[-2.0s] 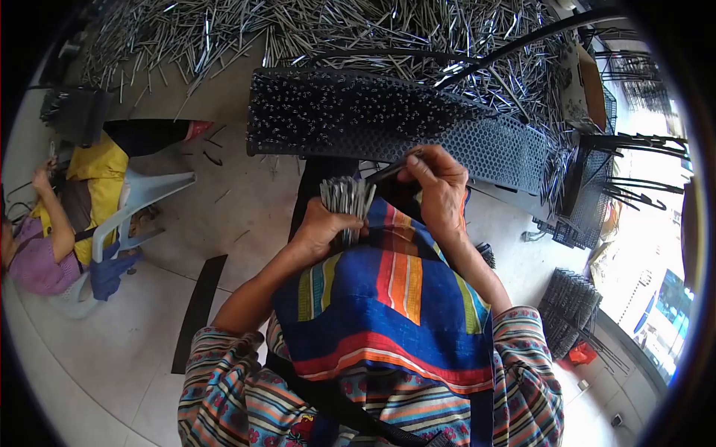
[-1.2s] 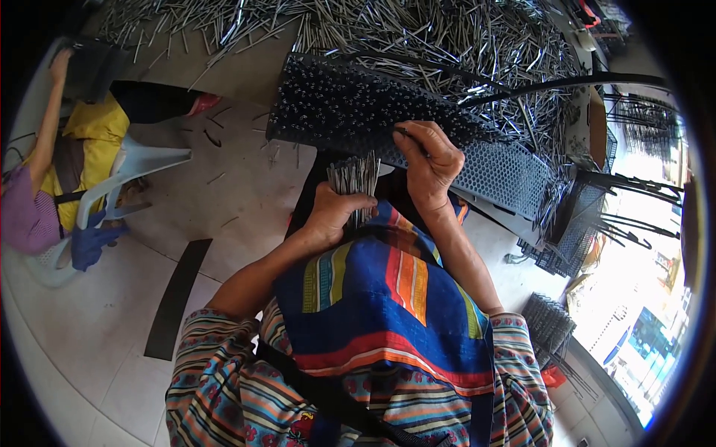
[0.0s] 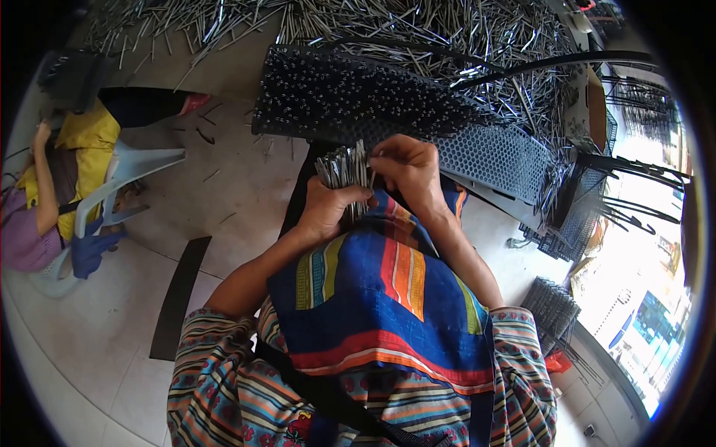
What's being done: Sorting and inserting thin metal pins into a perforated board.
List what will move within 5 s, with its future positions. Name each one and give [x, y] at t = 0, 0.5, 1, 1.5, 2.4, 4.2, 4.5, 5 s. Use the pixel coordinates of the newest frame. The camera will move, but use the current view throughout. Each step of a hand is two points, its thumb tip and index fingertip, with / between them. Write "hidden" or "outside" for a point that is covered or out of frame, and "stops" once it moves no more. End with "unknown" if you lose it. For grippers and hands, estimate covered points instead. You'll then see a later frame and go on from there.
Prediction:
bundle of thin metal pins: [346, 173] [346, 168] [349, 170] [349, 173] [356, 174] [368, 177] [356, 172] [364, 177]
small pinch of metal pins: [373, 173] [409, 112] [384, 114] hidden hidden hidden hidden hidden
small pinch of metal pins: hidden hidden hidden hidden hidden [392, 179] [398, 180] [434, 133]
left hand: [371, 191]/[369, 178] [369, 187]/[366, 182] [371, 188]/[369, 178] [371, 191]/[367, 179] [375, 198]/[372, 184] [385, 200]/[387, 181] [378, 195]/[380, 180] [381, 199]/[381, 187]
right hand: [376, 160]/[374, 154] [406, 108]/[411, 105] [390, 120]/[390, 107] [380, 129]/[389, 116] [416, 124]/[419, 120] [397, 162]/[403, 158] [408, 167]/[409, 166] [429, 133]/[432, 126]

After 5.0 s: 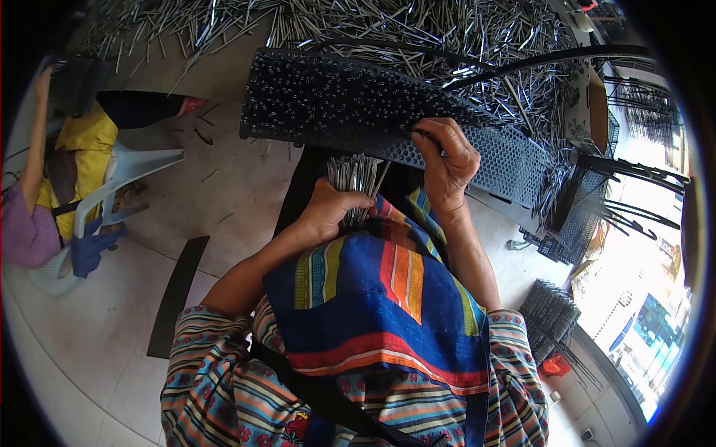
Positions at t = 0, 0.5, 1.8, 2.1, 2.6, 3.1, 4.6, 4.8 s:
bundle of thin metal pins: [354, 180] [356, 178] [358, 180] [358, 183] [333, 181] [336, 185] [341, 180] [336, 179]
small pinch of metal pins: hidden hidden hidden hidden [395, 153] [397, 131] [363, 123] hidden
left hand: [371, 202]/[371, 190] [374, 200]/[373, 186] [376, 201]/[375, 191] [379, 208]/[379, 193] [355, 201]/[354, 190] [352, 210]/[353, 193] [357, 204]/[359, 186] [355, 202]/[358, 184]
right hand: [417, 136]/[421, 129] [410, 141]/[408, 133] [415, 137]/[416, 125] [409, 156]/[414, 140] [395, 148]/[393, 145] [384, 130]/[387, 121] [363, 127]/[362, 120] [357, 139]/[356, 132]

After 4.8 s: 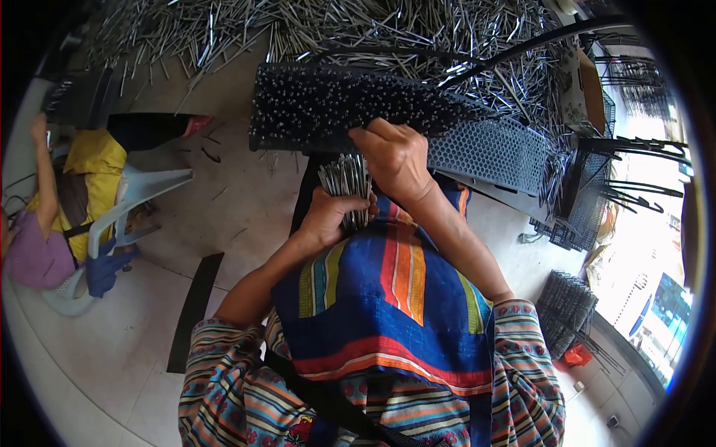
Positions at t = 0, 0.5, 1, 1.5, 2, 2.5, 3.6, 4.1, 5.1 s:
bundle of thin metal pins: [347, 182] [247, 165] [250, 171] [245, 151] [350, 178] [355, 176] [350, 165] [348, 163] [358, 164]
black perforated board with hook: [399, 116] [404, 123] [404, 139] [407, 119] [406, 107] stops
small pinch of metal pins: hidden hidden hidden hidden [373, 179] [376, 191] [394, 120] hidden hidden
small pinch of metal pins: hidden hidden hidden hidden hidden hidden hidden [386, 167] [420, 128]
left hand: [367, 203]/[368, 185] [269, 169]/[260, 150] [268, 170]/[258, 153] [270, 154]/[260, 138] [361, 201]/[366, 185] [364, 195]/[369, 183] [366, 185]/[368, 173] [372, 183]/[374, 169] [375, 185]/[376, 170]
right hand: [363, 141]/[362, 134] [493, 168]/[512, 156] [514, 183]/[533, 172] [508, 172]/[528, 164] [371, 179]/[372, 179] [381, 176]/[381, 177] [394, 127]/[394, 116] [387, 160]/[388, 160] [408, 127]/[414, 120]

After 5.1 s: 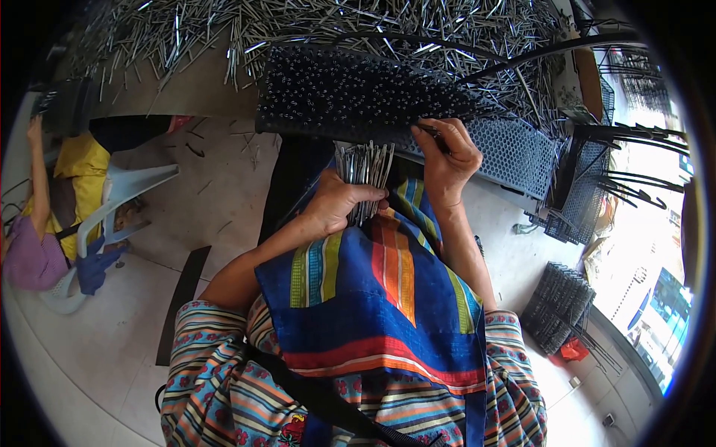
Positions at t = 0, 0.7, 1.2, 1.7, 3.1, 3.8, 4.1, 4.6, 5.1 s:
bundle of thin metal pins: [364, 171] [362, 167] [365, 168] [365, 171] [379, 175] [372, 174] stops
small pinch of metal pins: [430, 132] [416, 127] hidden hidden hidden hidden hidden hidden hidden
small pinch of metal pins: hidden hidden hidden hidden [404, 176] [468, 136] [462, 139] [443, 125] hidden
left hand: [382, 193]/[383, 177] [381, 188]/[380, 177] [384, 192]/[384, 174] [382, 192]/[384, 179] [394, 199]/[399, 183] [383, 196]/[387, 190] [386, 193]/[388, 192] [385, 191]/[388, 183] [391, 195]/[394, 188]
right hand: [417, 131]/[423, 123] [411, 127]/[415, 121] [407, 142]/[411, 137] [449, 138]/[449, 133] [401, 175]/[404, 176] [464, 136]/[466, 132] [453, 136]/[457, 130] [444, 134]/[445, 123] [404, 167]/[406, 169]

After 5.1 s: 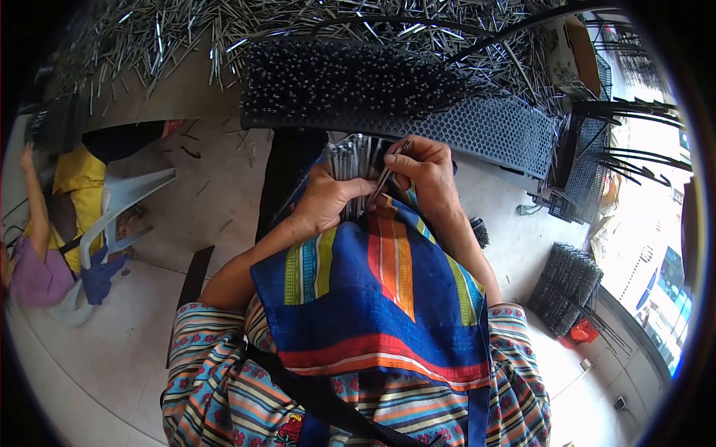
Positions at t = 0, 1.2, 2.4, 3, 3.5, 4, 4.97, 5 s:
bundle of thin metal pins: [354, 163] [338, 161] [340, 162] [348, 165] [349, 161] stops
small pinch of metal pins: [388, 170] [375, 115] hidden hidden hidden hidden hidden hidden
left hand: [377, 185]/[380, 177] [359, 175]/[360, 164] [361, 175]/[365, 166] [366, 181]/[368, 179] [371, 178]/[371, 163] [367, 179]/[371, 171] [375, 172]/[378, 161] [373, 173]/[377, 161]
right hand: [388, 155]/[390, 156] [372, 117]/[374, 105] [409, 121]/[410, 114] [389, 117]/[389, 106] [387, 132]/[387, 123] [421, 115]/[423, 110] [398, 142]/[399, 138] [408, 138]/[409, 133]

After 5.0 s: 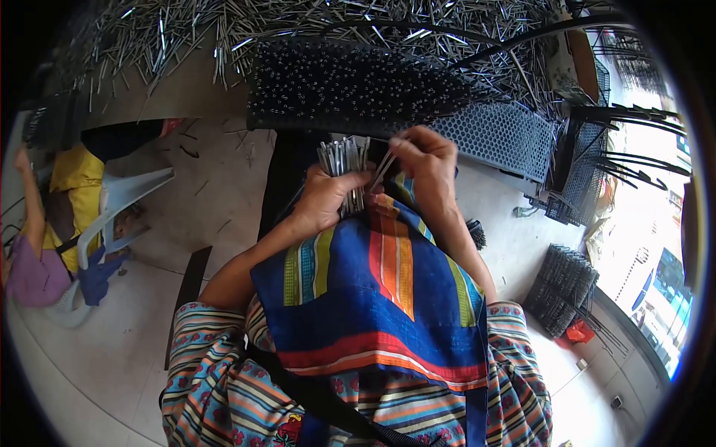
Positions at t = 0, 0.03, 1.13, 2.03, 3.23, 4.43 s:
bundle of thin metal pins: [345, 163] [344, 161] [353, 165] [350, 168] [340, 169] [350, 178]
small pinch of metal pins: [384, 167] [387, 159] [424, 125] hidden hidden hidden
left hand: [368, 174]/[372, 162] [366, 174]/[370, 163] [368, 182]/[373, 174] [373, 186]/[376, 173] [359, 186]/[361, 176] [363, 194]/[369, 180]
right hand: [391, 144]/[393, 140] [401, 140]/[403, 135] [418, 125]/[419, 115] [378, 164]/[378, 158] [378, 122]/[376, 114] [407, 124]/[405, 119]

